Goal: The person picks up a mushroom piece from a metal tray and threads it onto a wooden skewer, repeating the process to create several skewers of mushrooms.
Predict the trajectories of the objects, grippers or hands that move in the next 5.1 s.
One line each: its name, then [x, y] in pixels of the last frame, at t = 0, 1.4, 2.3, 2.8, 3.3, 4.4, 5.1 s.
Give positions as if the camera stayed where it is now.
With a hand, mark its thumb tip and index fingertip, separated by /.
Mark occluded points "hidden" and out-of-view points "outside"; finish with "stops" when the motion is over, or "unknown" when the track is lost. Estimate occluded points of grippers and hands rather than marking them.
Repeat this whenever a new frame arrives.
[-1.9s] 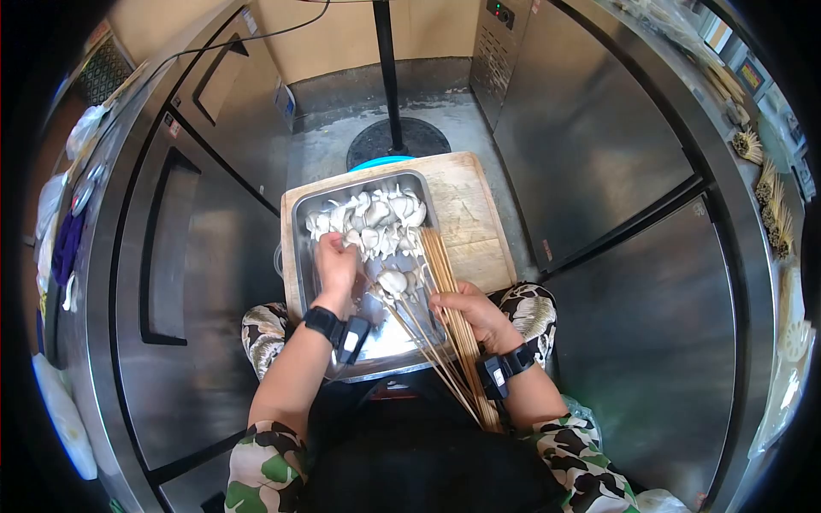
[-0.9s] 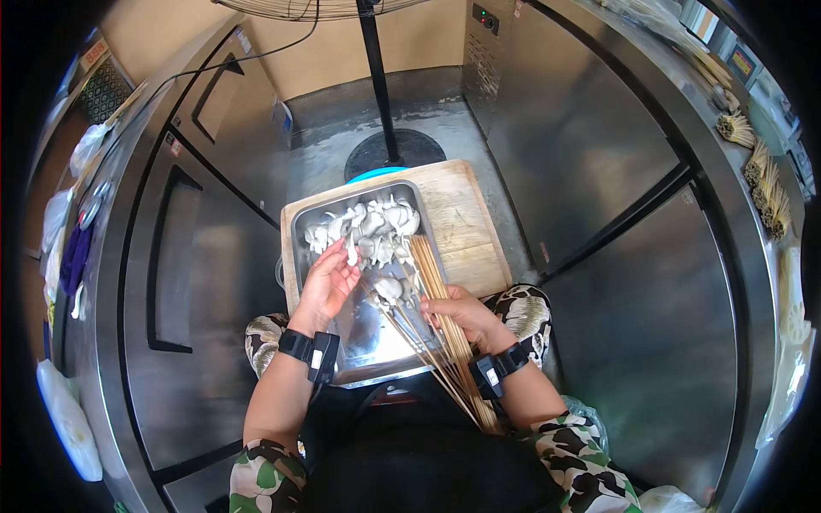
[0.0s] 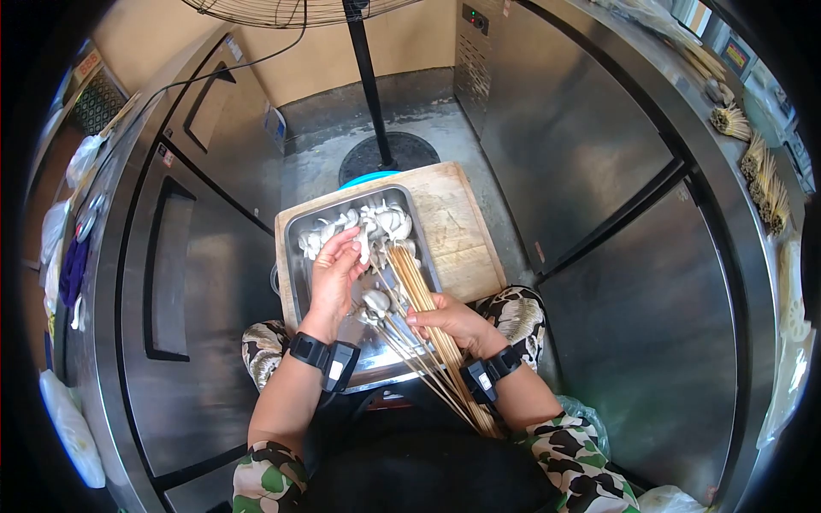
oyster mushroom piece: [364, 248] [387, 285] hidden hidden hidden hidden hidden
oyster mushroom piece: hidden hidden [338, 260] [341, 256] [335, 263] [354, 264] [359, 257]
left hand: [358, 246]/[357, 231] [384, 279]/[380, 278] [392, 300]/[394, 296] [340, 254]/[335, 259] [328, 259]/[329, 254] [350, 255]/[358, 245] [352, 253]/[348, 254]

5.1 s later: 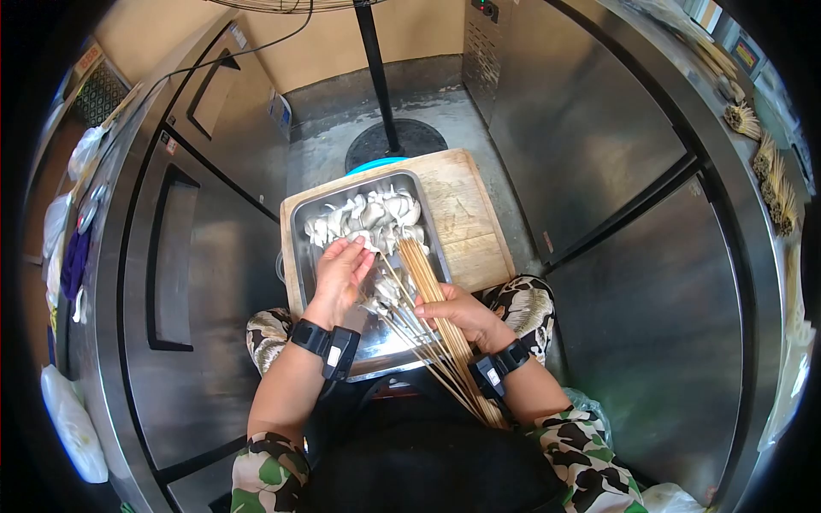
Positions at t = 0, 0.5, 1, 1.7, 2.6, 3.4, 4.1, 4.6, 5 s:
oyster mushroom piece: [368, 244] [374, 243] [371, 243] [379, 249] [401, 290] hidden hidden hidden hidden
wooden skewer: [428, 327] [430, 331] [430, 330] [430, 329] [433, 338] [434, 351] hidden hidden hidden
left hand: [360, 239]/[356, 240] [372, 238]/[368, 241] [368, 240]/[364, 242] [375, 242]/[366, 242] [398, 278]/[392, 280] [390, 307]/[399, 291] [357, 244]/[349, 241] [366, 241]/[360, 237] [354, 238]/[347, 234]

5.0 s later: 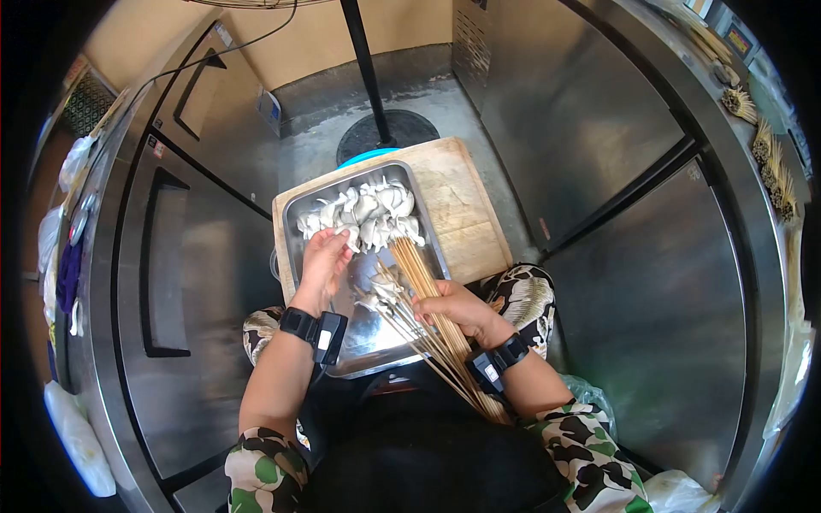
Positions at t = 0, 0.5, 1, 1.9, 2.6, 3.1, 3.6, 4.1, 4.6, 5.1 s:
oyster mushroom piece: [350, 237] [370, 245] [372, 246] [379, 259] [399, 280] [408, 280] hidden hidden hidden hidden
wooden skewer: [427, 330] [426, 332] [428, 331] [430, 333] [435, 336] [439, 347] hidden hidden hidden hidden
left hand: [346, 232]/[338, 229] [361, 237]/[356, 231] [364, 239]/[356, 234] [370, 247]/[363, 250] [385, 279]/[378, 271] [396, 301]/[400, 281] [364, 262]/[358, 248] [350, 255]/[344, 249] [336, 252]/[344, 239] [351, 244]/[353, 239]
right hand: [416, 308]/[415, 307] [415, 310]/[413, 307] [416, 308]/[413, 304] [414, 310]/[412, 307] [416, 306]/[417, 303] [428, 296]/[427, 296] [417, 302]/[415, 306] [418, 300]/[415, 302] [414, 307]/[412, 302] [413, 310]/[412, 306]

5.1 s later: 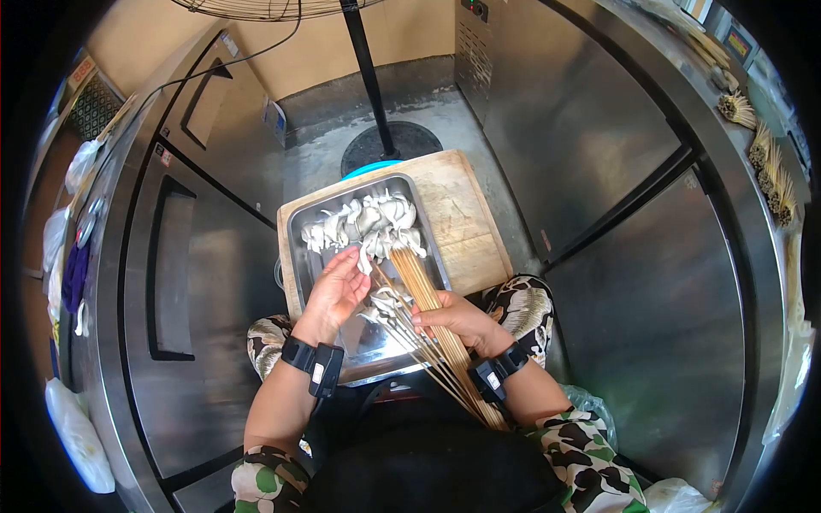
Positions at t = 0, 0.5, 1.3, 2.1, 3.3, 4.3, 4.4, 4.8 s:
oyster mushroom piece: [366, 258] [367, 252] [380, 271] [391, 297] hidden hidden hidden hidden
oyster mushroom piece: hidden hidden [370, 247] [370, 247] [368, 243] [361, 261] [361, 261] [371, 273]
wooden skewer: [423, 332] [423, 336] [428, 341] [432, 353] hidden hidden hidden hidden
left hand: [354, 255]/[356, 250] [357, 248]/[356, 241] [373, 265]/[369, 264] [385, 300]/[387, 289] [372, 251]/[359, 243] [356, 259]/[352, 242] [356, 258]/[352, 241] [369, 272]/[366, 259]

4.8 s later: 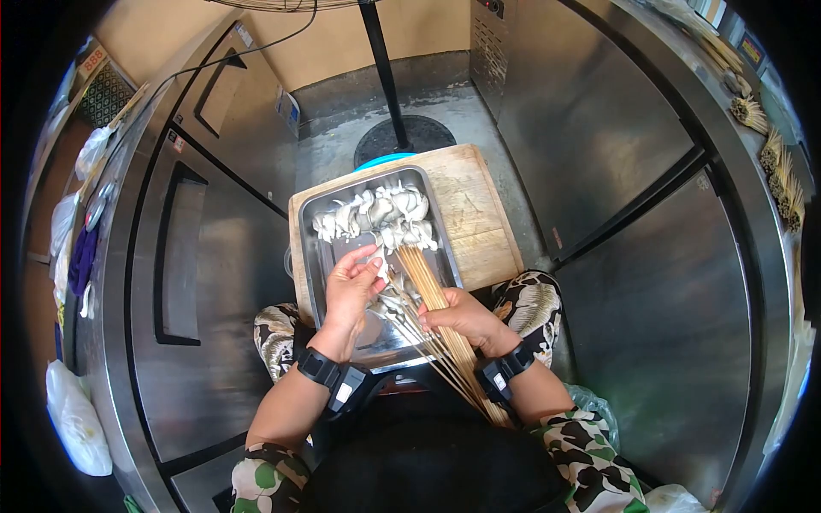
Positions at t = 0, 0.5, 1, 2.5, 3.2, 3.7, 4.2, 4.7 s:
oyster mushroom piece: [381, 263] [394, 289] [384, 295] hidden hidden hidden hidden hidden
oyster mushroom piece: hidden [377, 243] [377, 243] [366, 248] [375, 249] [381, 255] [390, 269] [398, 282]
wooden skewer: [434, 336] [434, 340] [433, 354] hidden hidden hidden hidden hidden
left hand: [380, 262]/[377, 249] [393, 282]/[389, 272] [379, 289]/[376, 279] [364, 248]/[356, 234] [373, 249]/[369, 237] [377, 252]/[373, 243] [381, 258]/[380, 256] [386, 278]/[384, 273]

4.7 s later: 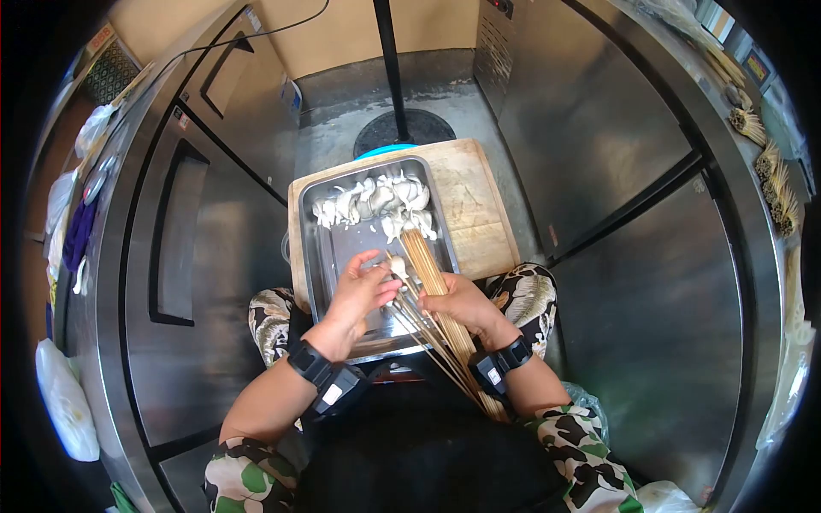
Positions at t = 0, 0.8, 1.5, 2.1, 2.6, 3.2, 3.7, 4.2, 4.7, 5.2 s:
large oyster mushroom piece: [389, 228] [389, 228] [376, 220] [373, 220] [375, 218] [339, 203] [349, 205] [367, 224] [370, 224] [382, 233]
left hand: [387, 263]/[384, 258] [379, 238]/[379, 234] [377, 224]/[371, 224] [371, 231]/[363, 204] [368, 225]/[363, 214] [327, 210]/[329, 193] [348, 212]/[336, 200] [360, 226]/[355, 225] [366, 225]/[355, 220] [373, 227]/[373, 218]

